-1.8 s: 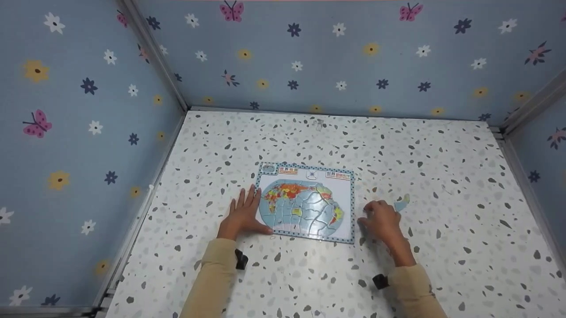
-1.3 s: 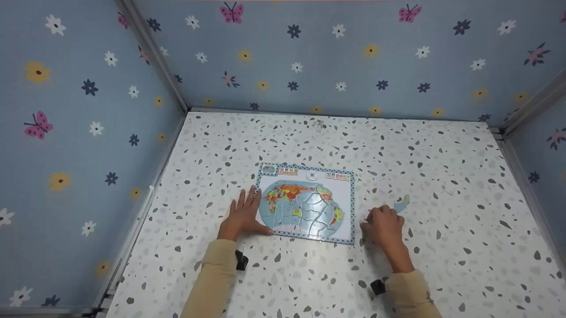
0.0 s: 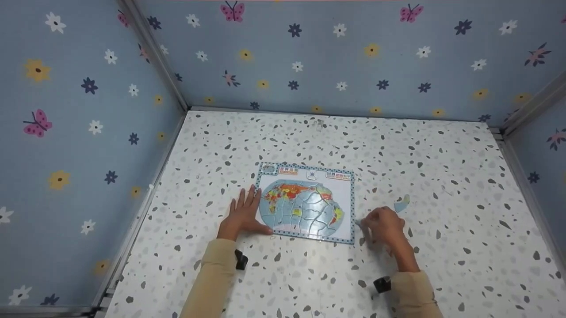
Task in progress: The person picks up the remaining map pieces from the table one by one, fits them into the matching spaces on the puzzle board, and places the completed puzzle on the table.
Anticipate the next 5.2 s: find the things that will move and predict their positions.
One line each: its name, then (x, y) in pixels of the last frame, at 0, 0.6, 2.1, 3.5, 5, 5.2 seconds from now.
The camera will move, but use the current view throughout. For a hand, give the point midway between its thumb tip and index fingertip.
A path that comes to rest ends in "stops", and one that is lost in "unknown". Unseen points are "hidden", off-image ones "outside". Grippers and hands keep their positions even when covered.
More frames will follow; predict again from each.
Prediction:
small blue map puzzle piece: (361, 223) (358, 213) (340, 205) stops
right hand: (359, 215) (357, 201) (337, 195) (336, 195) (383, 194) (388, 195)

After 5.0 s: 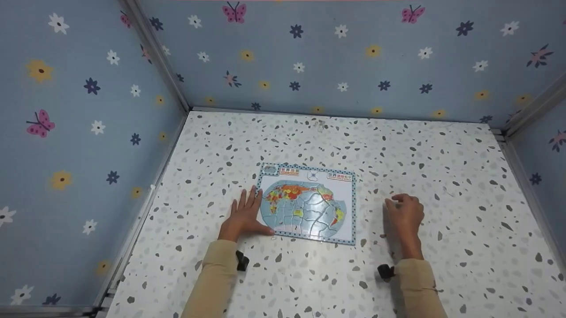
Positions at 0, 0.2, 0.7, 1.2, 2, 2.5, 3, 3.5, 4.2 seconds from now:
blue map puzzle piece with yellow-green tip: hidden hidden (407, 203) (404, 202) (399, 198) (395, 198) (389, 196) (378, 189) (355, 187)
right hand: (384, 195) (389, 196) (400, 198) (400, 202) (396, 199) (395, 202) (389, 197) (376, 192) (354, 187)

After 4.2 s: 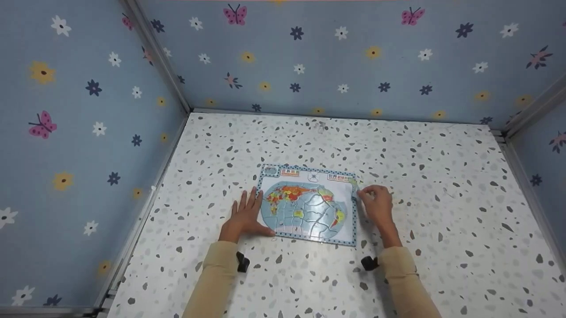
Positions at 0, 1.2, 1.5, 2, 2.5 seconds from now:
blue map puzzle piece with yellow-green tip: (356, 188) (334, 193) stops
right hand: (354, 188) (337, 190) stops

